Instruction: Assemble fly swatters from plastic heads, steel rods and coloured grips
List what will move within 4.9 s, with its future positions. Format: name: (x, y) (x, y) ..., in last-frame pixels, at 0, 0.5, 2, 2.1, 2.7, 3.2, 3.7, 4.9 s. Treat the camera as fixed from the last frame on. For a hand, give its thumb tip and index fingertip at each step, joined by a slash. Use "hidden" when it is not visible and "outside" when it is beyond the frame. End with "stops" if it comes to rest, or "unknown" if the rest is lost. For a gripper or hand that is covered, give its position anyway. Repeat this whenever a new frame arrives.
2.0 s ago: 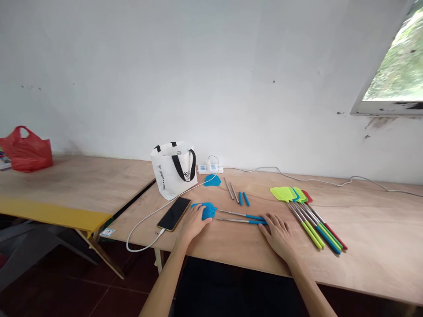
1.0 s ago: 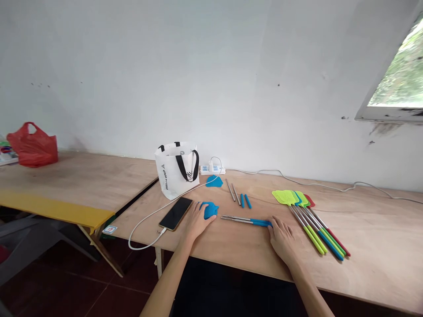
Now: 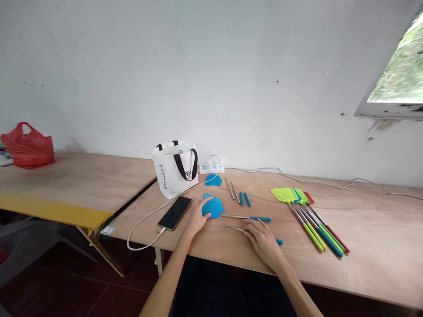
blue plastic swatter head: (212, 208) (214, 199) (220, 220) (214, 223) (215, 229) stops
blue plastic swatter head: (205, 204) (205, 204) (205, 204) (205, 204) (206, 203) (211, 207) (210, 206) (211, 198)
telescopic steel rod with blue grip: (252, 234) (265, 227) (268, 237) (262, 237) (250, 229) (255, 229) stops
telescopic steel rod with blue grip: (247, 217) (247, 217) (247, 217) (247, 217) (247, 217) (253, 223) (253, 228) (262, 213)
left hand: (209, 214)/(212, 197) (210, 198)/(207, 197) (223, 212)/(217, 216) (218, 211)/(212, 215) (206, 210)/(202, 204) (209, 212)/(206, 207) (214, 214)/(199, 201) (204, 193)/(202, 193)
right hand: (247, 230)/(244, 232) (254, 223)/(248, 220) (246, 230)/(240, 226) (242, 232)/(235, 227) (254, 226)/(248, 219) (266, 223)/(263, 224) (262, 227)/(260, 228) (267, 216)/(268, 217)

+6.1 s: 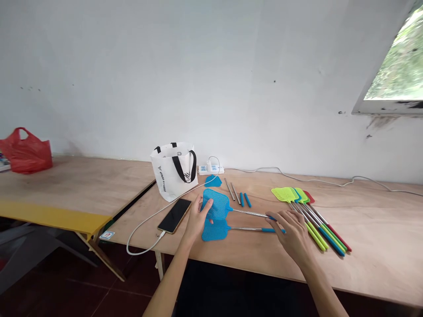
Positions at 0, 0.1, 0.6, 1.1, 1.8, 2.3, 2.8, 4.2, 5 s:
blue plastic swatter head: (216, 205) (216, 206) (218, 209) (230, 216) (227, 222) (218, 215) stops
telescopic steel rod with blue grip: (262, 215) (262, 216) (263, 225) (282, 234) (279, 236) (257, 223) stops
left hand: (213, 200)/(211, 201) (214, 201)/(212, 202) (217, 203)/(216, 201) (233, 215)/(229, 216) (236, 228)/(230, 227) (222, 210)/(219, 209) (215, 216)/(212, 202) (212, 213)/(211, 208) (211, 213)/(211, 208)
right hand: (270, 220)/(265, 216) (271, 221)/(265, 216) (260, 229)/(254, 220) (258, 227)/(255, 228) (252, 230)/(251, 234) (260, 223)/(259, 222) (276, 222)/(272, 221) stops

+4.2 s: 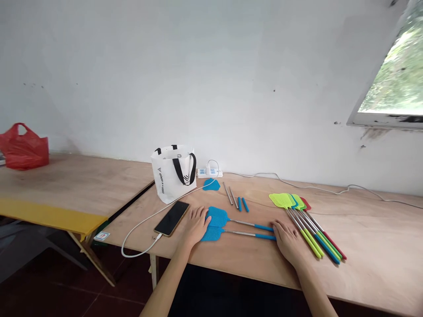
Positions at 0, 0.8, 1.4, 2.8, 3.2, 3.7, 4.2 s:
blue plastic swatter head: (216, 217) (216, 217) (216, 217) (216, 217) (216, 217) (218, 202) (223, 206)
telescopic steel rod with blue grip: (253, 225) (253, 225) (253, 225) (253, 225) (253, 225) (260, 218) (259, 240)
left hand: (210, 217)/(209, 211) (209, 217)/(208, 211) (209, 217)/(208, 211) (209, 217)/(208, 211) (209, 216)/(209, 211) (212, 205)/(208, 191) (239, 218)/(245, 222)
right hand: (276, 229)/(271, 224) (274, 228)/(270, 224) (273, 228)/(270, 224) (275, 230)/(269, 227) (273, 225)/(272, 229) (272, 222)/(271, 225) (249, 234)/(242, 231)

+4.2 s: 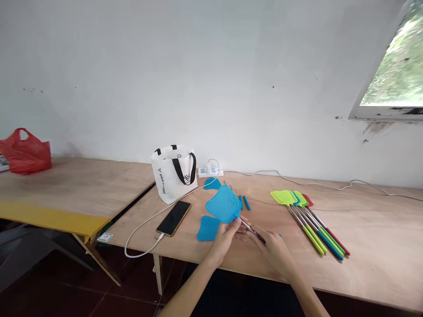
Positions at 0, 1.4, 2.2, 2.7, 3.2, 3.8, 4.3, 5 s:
blue plastic swatter head: (224, 204) (203, 206) (145, 192) (153, 196) (156, 209) (164, 203) (171, 209) (201, 212)
telescopic steel rod with blue grip: (261, 238) (254, 229) (241, 214) (257, 209) (257, 202) (272, 216) (256, 227) (260, 244)
left hand: (240, 217)/(246, 220) (230, 211)/(240, 213) (174, 190)/(178, 200) (167, 189)/(179, 193) (173, 197)/(182, 207) (181, 194)/(189, 204) (191, 206)/(200, 223) (227, 218)/(235, 227)
right hand: (250, 232)/(244, 229) (258, 229)/(258, 237) (284, 225)/(281, 228) (311, 216)/(317, 216) (320, 212)/(314, 209) (313, 212)/(311, 221) (271, 222)/(274, 241) (246, 226)/(241, 255)

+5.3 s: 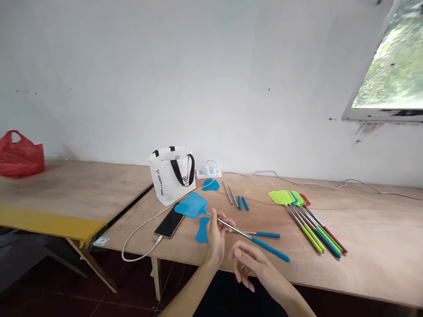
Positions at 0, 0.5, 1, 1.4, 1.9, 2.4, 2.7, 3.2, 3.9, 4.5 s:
blue plastic swatter head: (192, 206) (198, 213) (149, 201) (166, 201) (206, 203) (154, 194) (161, 194) (210, 219) (215, 213) (213, 220)
telescopic steel rod with blue grip: (248, 236) (257, 231) (244, 214) (248, 219) (244, 235) (253, 210) (248, 211) (256, 231) (260, 240) (250, 222)
left hand: (216, 208)/(224, 219) (231, 215)/(240, 228) (169, 192)/(178, 205) (200, 202)/(212, 211) (237, 216)/(242, 228) (185, 192)/(193, 201) (185, 192)/(193, 200) (241, 219)/(253, 222) (243, 222)/(253, 227) (255, 239)/(258, 252)
right hand: (237, 245)/(232, 262) (251, 232)/(248, 233) (287, 223)/(284, 222) (272, 228)/(268, 227) (239, 233)/(233, 229) (291, 220)/(288, 220) (297, 223)/(298, 222) (251, 230)/(243, 228) (247, 234)/(243, 234) (259, 224)/(254, 221)

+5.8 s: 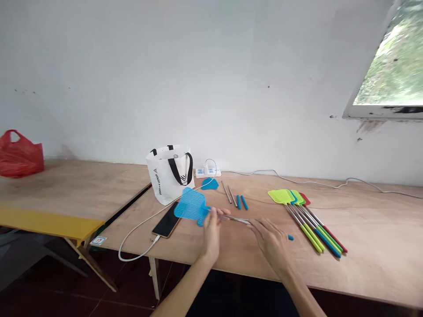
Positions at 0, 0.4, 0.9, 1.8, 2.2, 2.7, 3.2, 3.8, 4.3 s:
blue plastic swatter head: (192, 204) (154, 193) (187, 199) (205, 209) (205, 210) (182, 201) (142, 197) (145, 195) (207, 208)
telescopic steel rod with blue grip: (249, 223) (246, 210) (252, 219) (248, 234) (247, 233) (247, 222) (248, 212) (244, 216) (250, 235)
left hand: (213, 204)/(219, 214) (180, 192)/(184, 201) (214, 203)/(224, 209) (241, 223)/(242, 226) (235, 221)/(241, 225) (205, 204)/(212, 215) (161, 190)/(170, 203) (172, 194)/(184, 200) (232, 219)/(244, 221)
right hand: (253, 225)/(248, 221) (289, 220)/(287, 220) (264, 224)/(261, 226) (242, 231)/(236, 227) (240, 231)/(236, 228) (255, 227)/(256, 231) (300, 223)/(296, 222) (286, 225)/(284, 225) (243, 230)/(240, 232)

